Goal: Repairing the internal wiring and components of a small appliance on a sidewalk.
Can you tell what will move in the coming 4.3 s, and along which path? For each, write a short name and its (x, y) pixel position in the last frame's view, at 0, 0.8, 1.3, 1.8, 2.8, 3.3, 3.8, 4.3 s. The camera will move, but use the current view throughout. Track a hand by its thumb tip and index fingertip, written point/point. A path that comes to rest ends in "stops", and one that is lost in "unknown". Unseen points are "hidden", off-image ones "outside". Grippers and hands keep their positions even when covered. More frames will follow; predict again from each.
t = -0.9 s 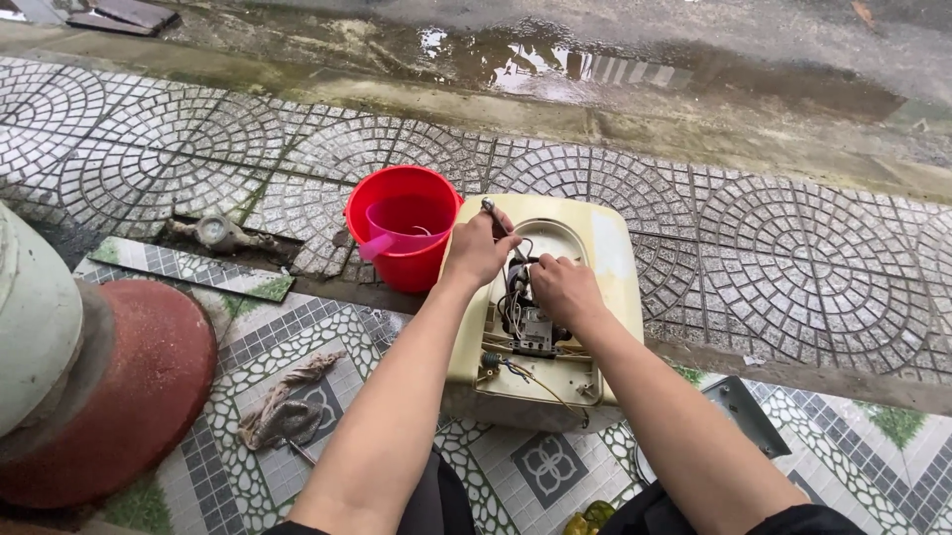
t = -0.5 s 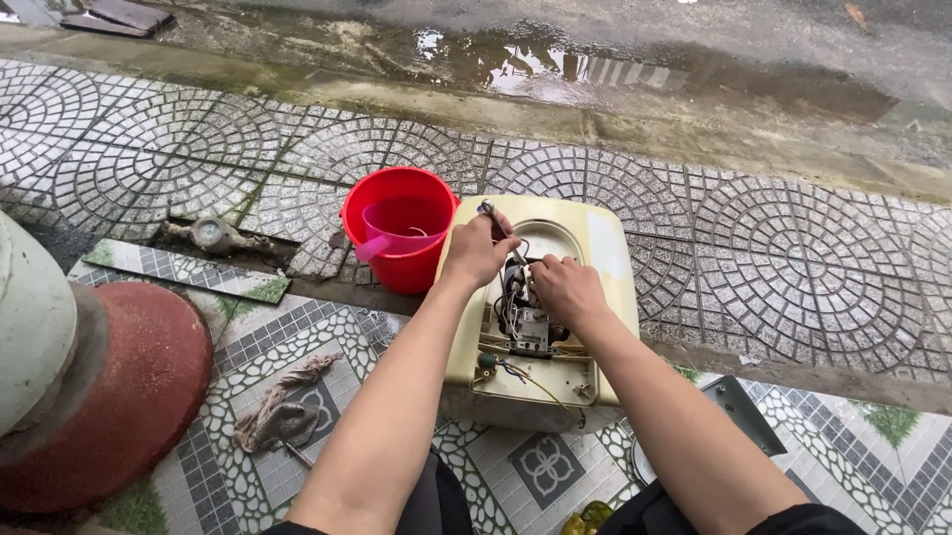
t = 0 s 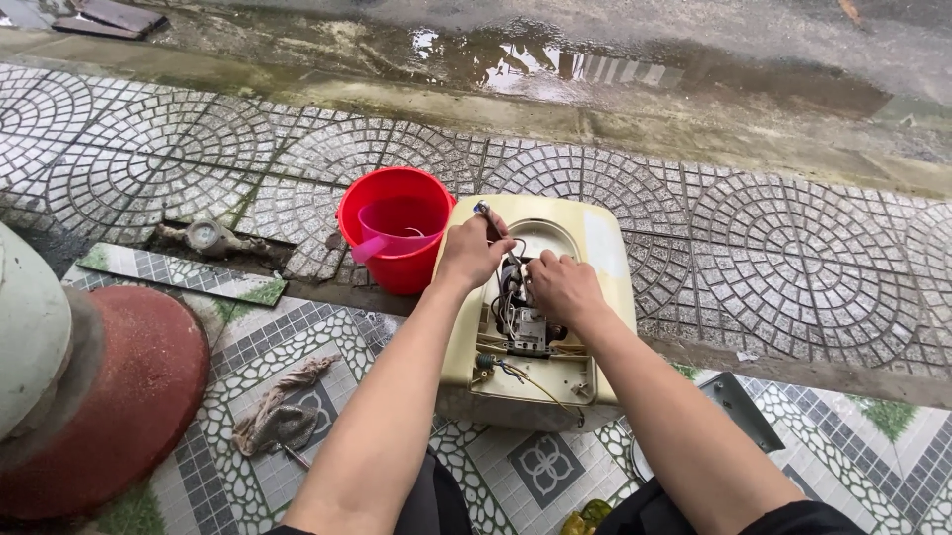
screwdriver with dark handle: (494, 230) (520, 245) (535, 261) (537, 253) (484, 226) stops
left hand: (509, 242)/(504, 237) (533, 265)/(532, 258) (544, 272)/(535, 267) (543, 268)/(533, 255) (500, 238)/(493, 233) (503, 240)/(498, 237) stops

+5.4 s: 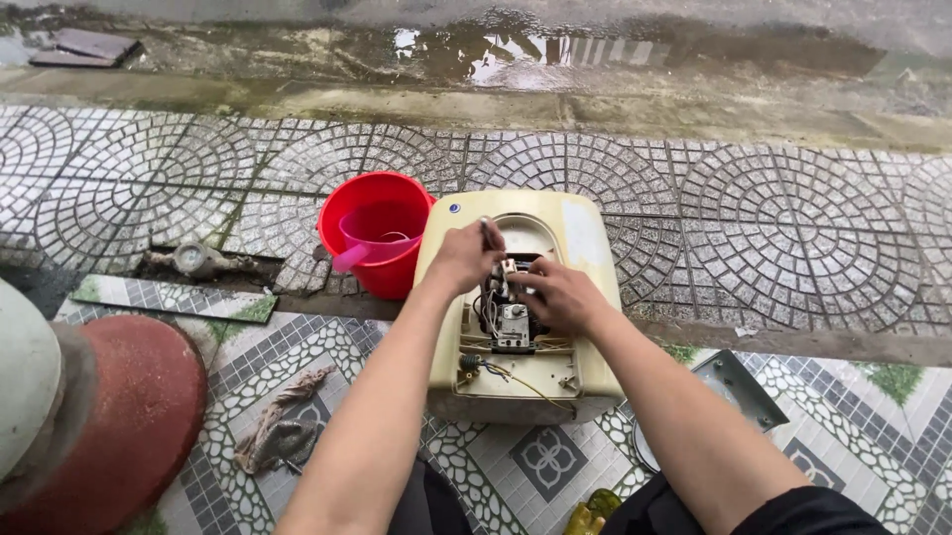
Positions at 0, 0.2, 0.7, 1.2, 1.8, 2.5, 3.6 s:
screwdriver with dark handle: (489, 239) (478, 239) (496, 250) (506, 253) (501, 242) (463, 214) (457, 216)
left hand: (506, 259)/(504, 255) (495, 252)/(491, 244) (509, 269)/(508, 262) (517, 269)/(512, 265) (519, 257)/(503, 249) (484, 223)/(473, 221) (476, 225)/(466, 221)

